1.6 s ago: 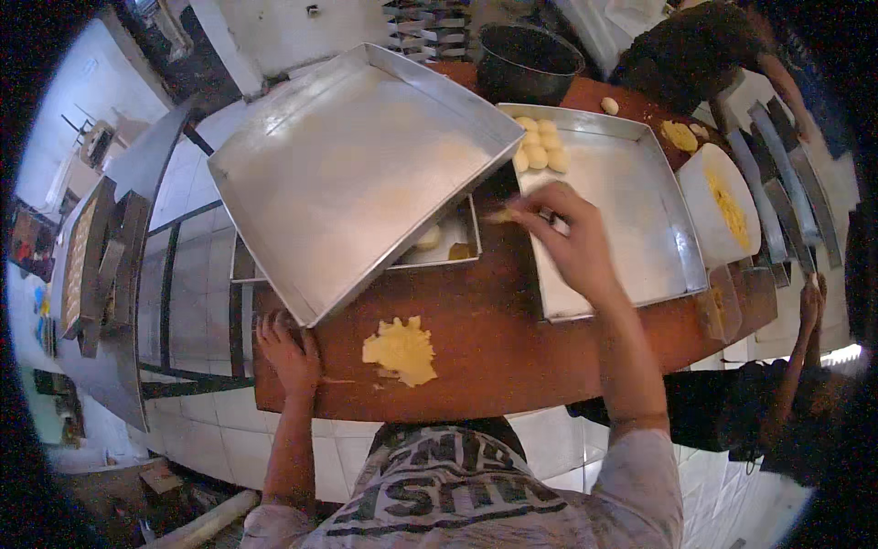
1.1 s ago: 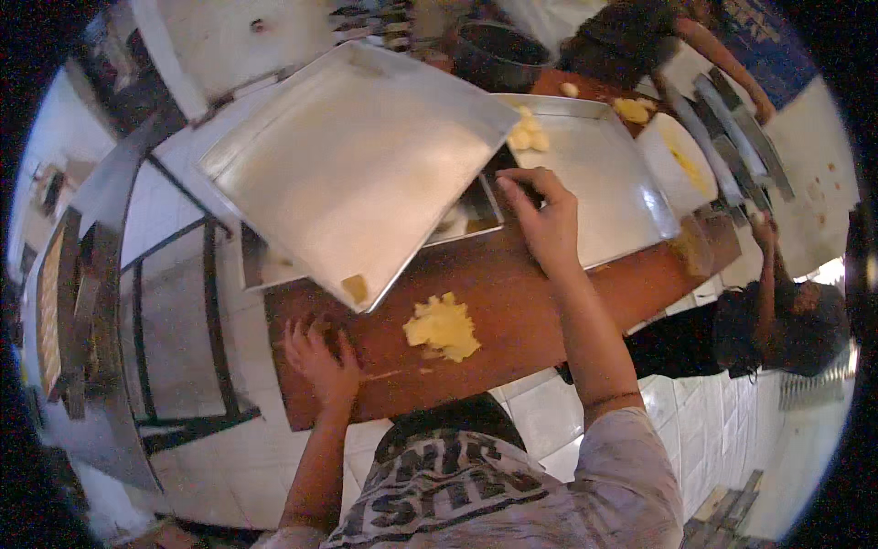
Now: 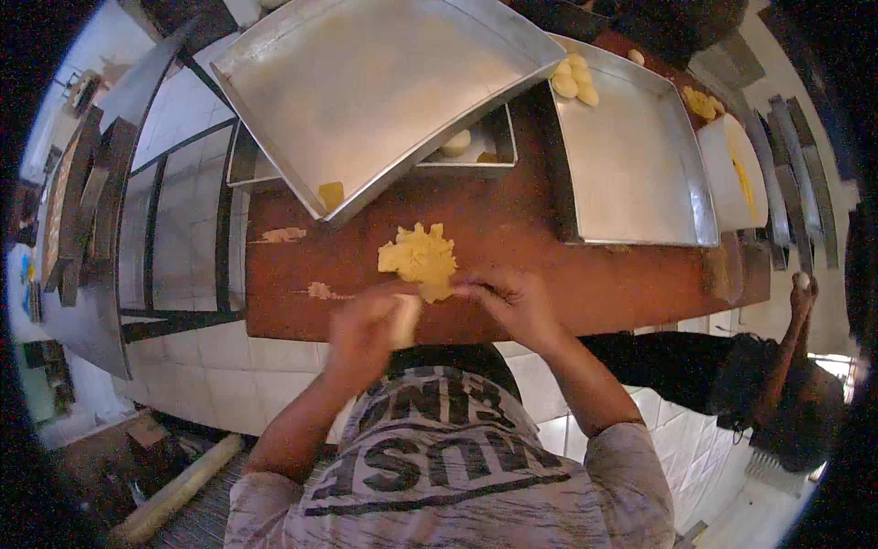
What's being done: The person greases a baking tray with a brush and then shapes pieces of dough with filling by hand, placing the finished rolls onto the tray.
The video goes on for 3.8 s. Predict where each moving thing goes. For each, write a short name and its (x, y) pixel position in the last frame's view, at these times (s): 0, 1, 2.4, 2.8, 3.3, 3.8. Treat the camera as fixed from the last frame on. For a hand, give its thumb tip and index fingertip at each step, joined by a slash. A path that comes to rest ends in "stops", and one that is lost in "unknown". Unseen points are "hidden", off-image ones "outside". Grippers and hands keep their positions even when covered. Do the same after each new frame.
orange-handled pastry brush: hidden hidden outside (548, 7) outside (401, 119)
pale dough ball: (403, 320) (459, 222) (529, 173) (339, 273) (266, 295) hidden
left hand: (394, 310)/(396, 294) (436, 252)/(461, 194) (522, 148)/(528, 173) (307, 252)/(330, 247) (223, 272)/(255, 265) (325, 243)/(322, 232)
right hand: (465, 304)/(460, 278) (478, 260)/(475, 224) (598, 37)/(590, 36) (554, 20)/(542, 12) outside (409, 116)/(405, 115)

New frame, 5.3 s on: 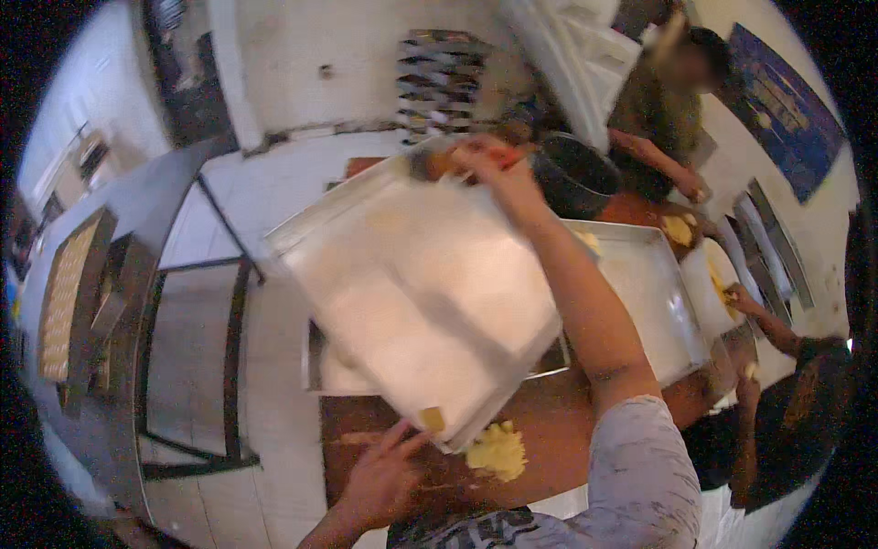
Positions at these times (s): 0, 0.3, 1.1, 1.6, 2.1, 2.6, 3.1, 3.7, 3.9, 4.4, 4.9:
orange-handled pastry brush: (460, 162) (618, 160) (595, 188) stops
pale dough ball: hidden (313, 503) (506, 423) (507, 409) (510, 305) (476, 339) (446, 366) stops
pale dough ball: hidden hidden hidden hidden hidden hidden (574, 260) (459, 509) (410, 520) (495, 465) (506, 446)
pinch of yellow filling: hidden hidden hidden hidden hidden hidden hidden hidden hidden (553, 445) (515, 449)
left hand: (422, 476)/(418, 465) (310, 483)/(321, 472) (541, 412)/(531, 381) (500, 445)/(500, 427) (362, 413)/(358, 385) (440, 394)/(442, 352) (450, 389)/(471, 338) (466, 511)/(469, 490) (421, 514)/(414, 505) (505, 473)/(499, 453) (518, 479)/(501, 432)
right hand: (468, 163)/(463, 161) (614, 147)/(622, 147) (652, 337)/(619, 277) (553, 432)/(559, 365) (472, 374)/(484, 325) (590, 353)/(584, 344) (579, 269)/(580, 252) (541, 453)/(526, 437) (526, 444)/(505, 436) (560, 449)/(550, 442) (540, 460)/(537, 436)

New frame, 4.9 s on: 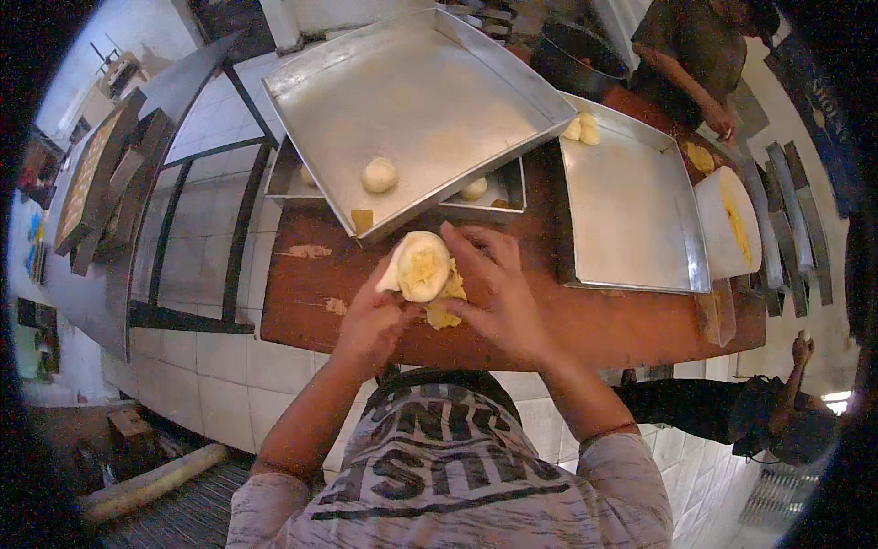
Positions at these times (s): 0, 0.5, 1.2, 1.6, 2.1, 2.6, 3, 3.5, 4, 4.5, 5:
pale dough ball: (420, 266) (396, 287) (443, 290) (381, 304) (391, 260) (453, 140) stops
pale dough ball: hidden hidden hidden hidden hidden hidden hidden (580, 121) (360, 322) (383, 315) (431, 274)
left hand: (417, 301)/(414, 245) (386, 249)/(408, 252) (429, 236)/(458, 262) (296, 204)/(412, 182) (417, 243)/(398, 226) (411, 151)/(429, 114) (453, 168)/(449, 137) (424, 272)/(434, 235) (370, 318)/(369, 309) (379, 320)/(378, 299) (423, 301)/(429, 256)
right hand: (452, 291)/(445, 251) (424, 307)/(408, 286) (469, 282)/(456, 254) (405, 311)/(406, 294) (394, 282)/(385, 231) (474, 139)/(479, 116) (573, 170)/(573, 166) (580, 124)/(586, 118) (480, 312)/(479, 286) (469, 326)/(466, 305) (449, 308)/(446, 271)

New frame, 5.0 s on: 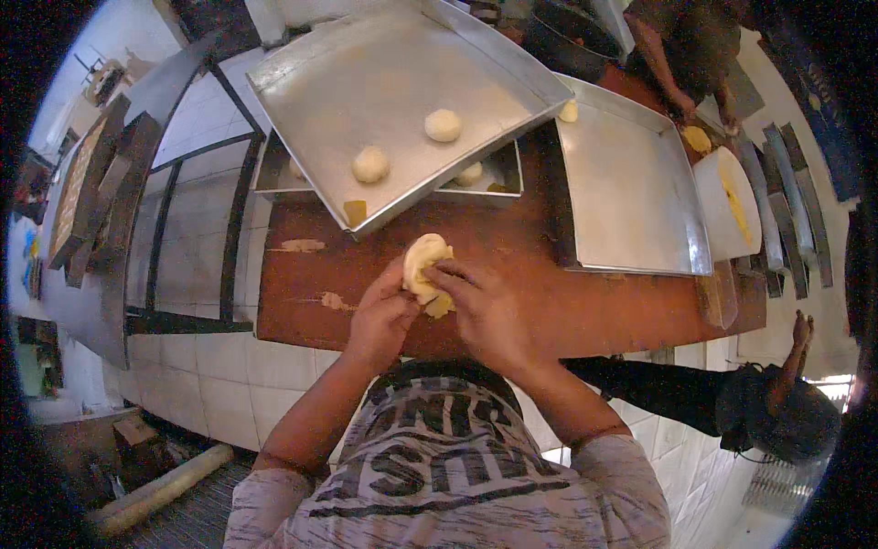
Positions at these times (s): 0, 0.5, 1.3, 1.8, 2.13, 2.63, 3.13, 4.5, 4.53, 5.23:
pale dough ball: (425, 265) (378, 295) (409, 306) (414, 268) (426, 248) (515, 76) stops
pale dough ball: hidden hidden hidden hidden hidden hidden (562, 112) (423, 284) (436, 278) (434, 260)
left hand: (418, 294)/(422, 246) (369, 259)/(391, 254) (401, 256)/(438, 276) (411, 274)/(446, 206) (451, 254)/(429, 212) (466, 111)/(471, 88) (534, 130)/(503, 100) (424, 283)/(422, 263) (432, 278)/(430, 257) (435, 274)/(426, 232)
right hand: (445, 300)/(440, 262) (406, 330)/(388, 299) (436, 317)/(424, 288) (447, 262)/(445, 258) (447, 274)/(446, 224) (519, 70)/(522, 60) (558, 119)/(562, 112) (493, 271)/(486, 265) (494, 270)/(485, 265) (444, 277)/(441, 231)

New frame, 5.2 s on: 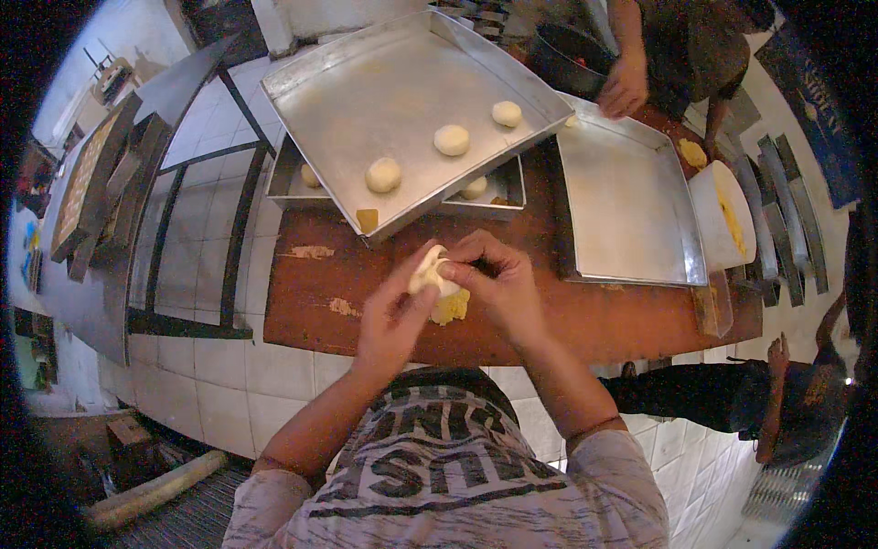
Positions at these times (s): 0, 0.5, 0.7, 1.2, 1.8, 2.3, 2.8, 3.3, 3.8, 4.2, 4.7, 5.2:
pale dough ball: (432, 273) (456, 288) (441, 304) (382, 331) (326, 250) (348, 93) (374, 102) (82, 312) stops
metal tray full of dough balls: (92, 177) (92, 177) (92, 177) (92, 177) (92, 177) (92, 177) (92, 177) (92, 177) (113, 186) (184, 221) (252, 156) (356, 241)
left hand: (433, 287)/(425, 247) (443, 261)/(452, 260) (433, 257)/(449, 268) (378, 248)/(416, 250) (360, 244)/(335, 226) (314, 135)/(318, 96) (374, 146)/(371, 107) (104, 196)/(82, 200) (146, 209)/(139, 203) (83, 297)/(72, 295) (104, 238)/(95, 200) (209, 294)/(254, 208)
right hand: (442, 290)/(439, 246) (465, 281)/(465, 263) (461, 294)/(461, 276) (402, 347)/(392, 331) (354, 258)/(350, 205) (359, 94)/(356, 66) (440, 180)/(441, 147) (539, 99)/(539, 77) (130, 162)/(157, 155) (210, 203)/(232, 154) (391, 285)/(425, 196) (552, 472)/(588, 425)

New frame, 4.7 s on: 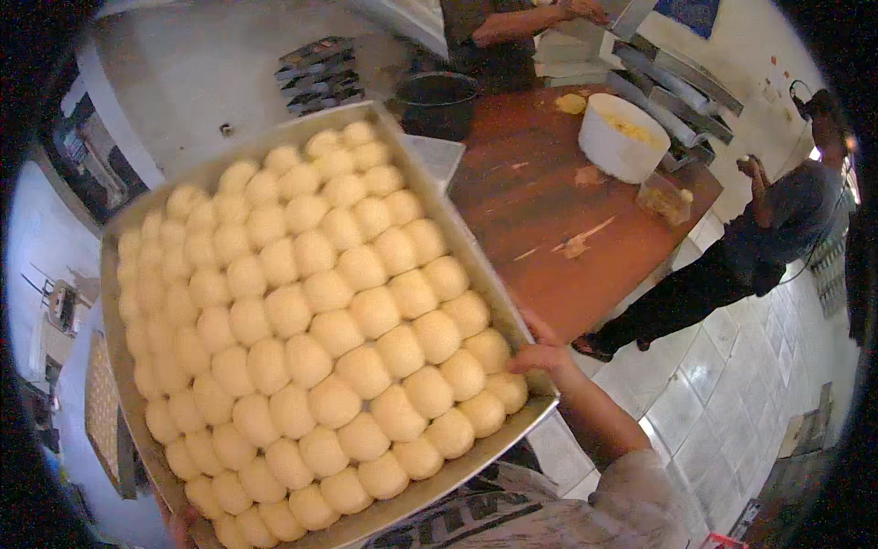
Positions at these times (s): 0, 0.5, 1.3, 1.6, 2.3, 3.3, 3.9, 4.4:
metal tray full of dough balls: (313, 329) (490, 367) (475, 459) (437, 521) outside stops
left hand: (205, 460)/(162, 425) (371, 461)/(362, 376) (388, 459)/(375, 428) (383, 511)/(369, 495) outside/(254, 548) outside outside outside
right hand: (518, 376)/(493, 301) (665, 426)/(668, 381) (607, 429)/(611, 392) (548, 457)/(551, 441) (441, 535)/(454, 526) outside outside outside

